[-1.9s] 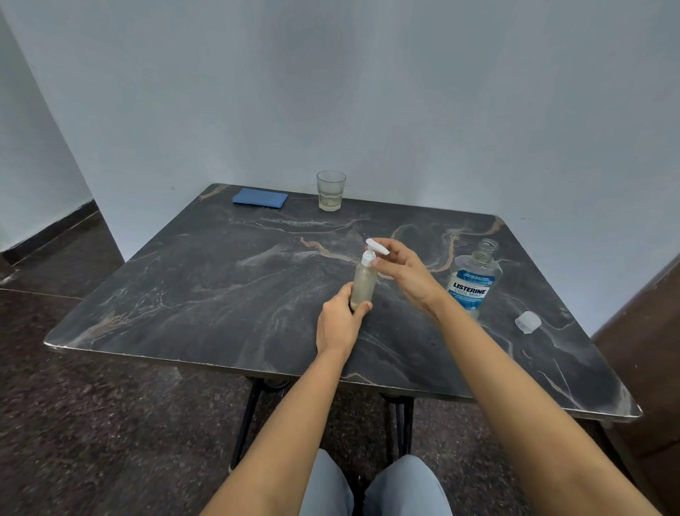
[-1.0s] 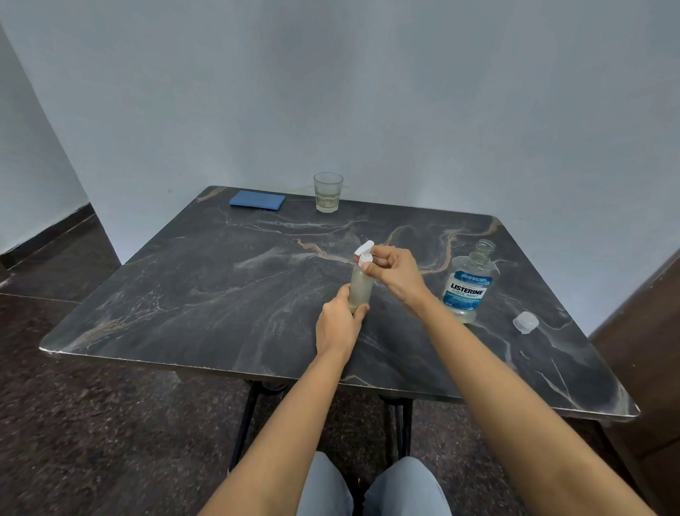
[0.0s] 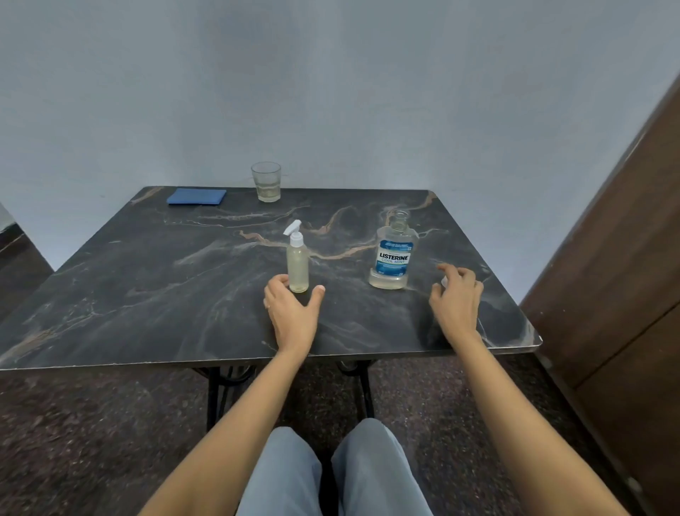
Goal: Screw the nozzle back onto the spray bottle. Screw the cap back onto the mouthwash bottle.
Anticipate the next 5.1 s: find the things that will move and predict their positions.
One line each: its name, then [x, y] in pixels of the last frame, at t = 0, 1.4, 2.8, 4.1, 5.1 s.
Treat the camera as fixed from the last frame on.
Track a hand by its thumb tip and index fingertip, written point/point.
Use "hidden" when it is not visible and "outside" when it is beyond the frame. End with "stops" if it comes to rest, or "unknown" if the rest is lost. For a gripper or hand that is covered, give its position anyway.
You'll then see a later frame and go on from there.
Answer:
translucent mouthwash cap: [446, 282] [403, 206] [399, 212] [431, 219] [431, 219]
Listerine mouthwash bottle: [394, 254] [396, 254] [397, 255] [420, 258] [420, 258]
left hand: [324, 289]/[293, 281] [395, 249]/[387, 229] [396, 249]/[385, 228] [286, 270]/[288, 282] [282, 195]/[252, 187]
right hand: [440, 287]/[439, 270] [396, 221]/[404, 216] [386, 213]/[416, 221] [382, 286]/[383, 274] [306, 219]/[319, 209]

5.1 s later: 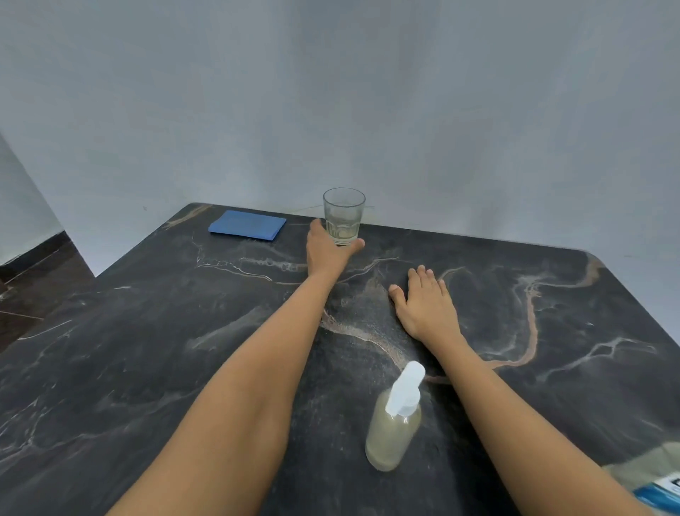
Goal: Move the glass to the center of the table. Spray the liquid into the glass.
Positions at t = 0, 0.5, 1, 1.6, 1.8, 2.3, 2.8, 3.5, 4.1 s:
small clear spray bottle: [392, 432] [392, 432] [392, 432] [393, 439] [395, 460] [405, 491] [396, 486] [387, 495] [382, 488]
white pump nozzle: [406, 390] [406, 390] [406, 390] [408, 394] [407, 419] [350, 433] [343, 437] [326, 436] [326, 430]
clear drinking glass: [343, 216] [342, 215] [318, 310] [270, 473] [268, 476] [266, 476] [270, 472] stops
left hand: [363, 241]/[320, 222] [363, 225]/[328, 213] [347, 322]/[299, 278] [325, 459]/[260, 373] [323, 473]/[257, 381] [330, 480]/[266, 380] stops
right hand: [395, 284]/[414, 267] [395, 286]/[413, 269] [415, 329]/[420, 304] [388, 447]/[397, 383] [370, 461]/[402, 405] [366, 465]/[358, 360] [351, 449]/[332, 388] [334, 456]/[317, 369] [334, 443]/[321, 377]

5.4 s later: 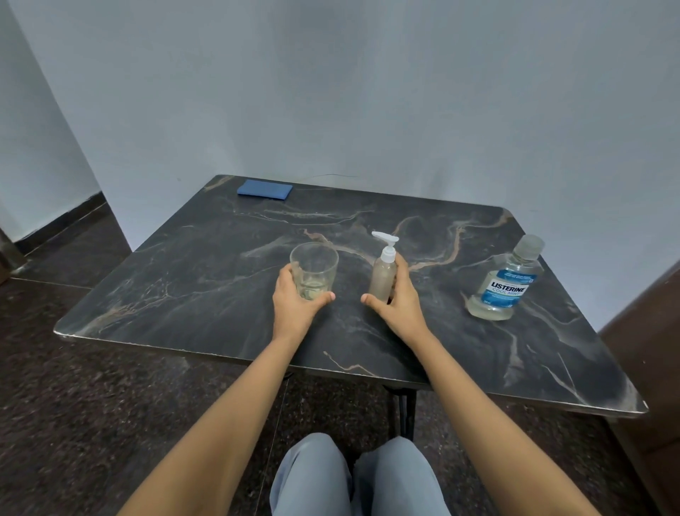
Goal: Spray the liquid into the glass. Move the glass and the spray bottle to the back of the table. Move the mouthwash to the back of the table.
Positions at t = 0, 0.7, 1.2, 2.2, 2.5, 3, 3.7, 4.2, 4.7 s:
small clear spray bottle: [381, 282] [377, 239] [373, 186] stops
white pump nozzle: [388, 246] [382, 208] [377, 158] [372, 158] stops
translucent mouthwash cap: [529, 247] [529, 247] [529, 247] [529, 247] [529, 247] [529, 247] [525, 245] [483, 189] [438, 157]
Listerine mouthwash bottle: [506, 286] [506, 286] [506, 286] [506, 286] [506, 286] [506, 286] [506, 284] [468, 225] [429, 187]
clear drinking glass: [313, 270] [326, 232] [329, 180] stops
left hand: [335, 293]/[300, 265] [343, 250]/[320, 226] [339, 193]/[320, 180] [339, 197]/[304, 183] [350, 217]/[319, 201] [383, 290]/[357, 267] [383, 301]/[362, 282] [363, 257]/[347, 246] [353, 219]/[341, 210]
right hand: [363, 297]/[389, 251] [365, 247]/[375, 234] [363, 196]/[372, 188] [368, 205]/[383, 192] [379, 225]/[393, 209] [434, 291]/[452, 272] [474, 292]/[526, 286] [443, 232]/[483, 222] [410, 193]/[436, 186]

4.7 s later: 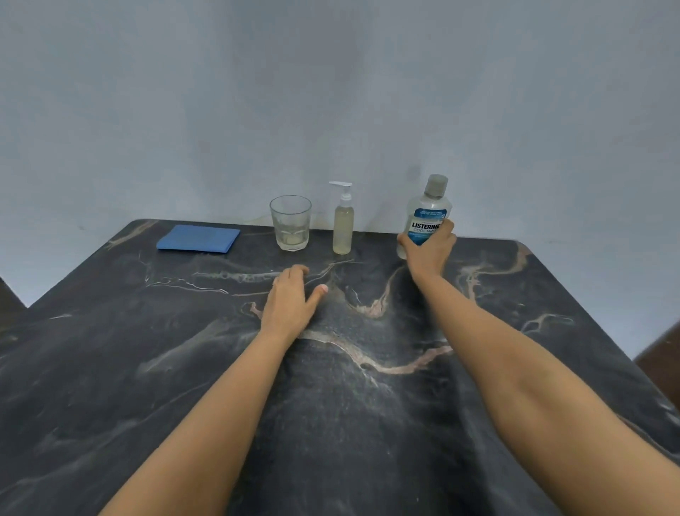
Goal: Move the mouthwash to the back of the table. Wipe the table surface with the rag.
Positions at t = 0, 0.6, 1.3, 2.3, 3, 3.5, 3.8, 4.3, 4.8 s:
folded blue rag: [199, 238] [199, 238] [192, 239] [343, 313] outside outside [598, 467] [641, 474] outside
left hand: [324, 282]/[306, 267] [303, 280]/[287, 271] [187, 292]/[175, 293] [255, 371]/[243, 368] [366, 515]/[340, 483] [364, 498]/[341, 488] [363, 488]/[343, 494] [362, 486]/[343, 500] [332, 477]/[327, 466]
right hand: [400, 236]/[435, 223] [400, 238]/[435, 229] [214, 248]/[212, 236] [377, 290]/[372, 298] outside outside/[534, 472] [570, 452]/[562, 411] [622, 458]/[616, 417] [549, 515]/[540, 453]

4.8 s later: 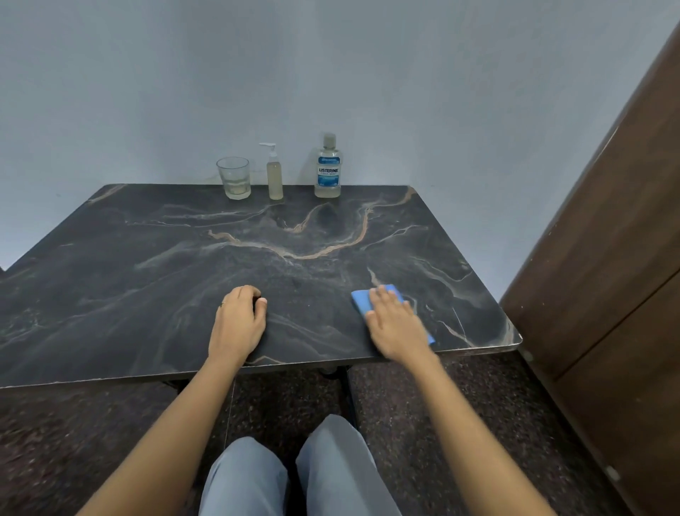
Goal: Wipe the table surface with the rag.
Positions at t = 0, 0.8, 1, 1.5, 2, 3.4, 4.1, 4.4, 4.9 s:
folded blue rag: [390, 313] [353, 288] [307, 302] [290, 280] [344, 284] [308, 245] [234, 337] [296, 291] [195, 258]
left hand: [260, 297]/[259, 297] [230, 299]/[223, 291] [227, 297]/[224, 290] [224, 295]/[222, 292] [163, 293]/[159, 288] [146, 289]/[150, 292] [109, 301]/[115, 305] [55, 314]/[51, 306] [41, 312]/[44, 305]
right hand: [378, 305]/[381, 283] [329, 285]/[332, 265] [290, 305]/[290, 282] [271, 279]/[277, 259] [327, 277]/[329, 259] [285, 240]/[290, 227] [223, 348]/[203, 324] [285, 293]/[281, 272] [173, 262]/[176, 244]

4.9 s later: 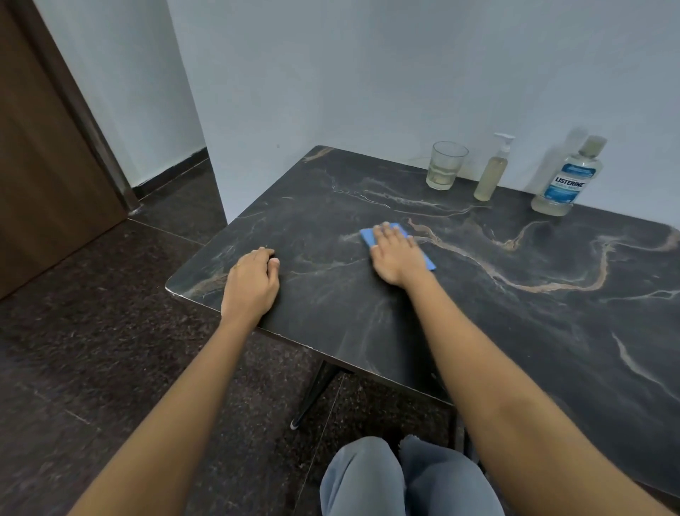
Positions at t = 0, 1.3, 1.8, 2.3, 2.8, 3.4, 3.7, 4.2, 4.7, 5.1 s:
folded blue rag: [395, 247] [302, 318] [387, 235] [325, 259] [355, 244] [353, 232] [345, 202] [450, 259] [551, 297] [454, 333]
left hand: [271, 259]/[271, 252] [216, 242]/[229, 248] [233, 245]/[237, 248] [249, 236]/[255, 248] [282, 217]/[286, 234] [297, 226]/[290, 218] [296, 226]/[289, 218] [325, 237]/[318, 233] [392, 271]/[387, 264] [401, 281]/[397, 277]
right hand: [377, 245]/[380, 226] [287, 323]/[270, 296] [373, 233]/[375, 217] [317, 257]/[312, 236] [339, 245]/[335, 225] [338, 233]/[334, 214] [340, 202]/[340, 190] [433, 254]/[436, 235] [536, 292]/[536, 270] [444, 341]/[434, 309]

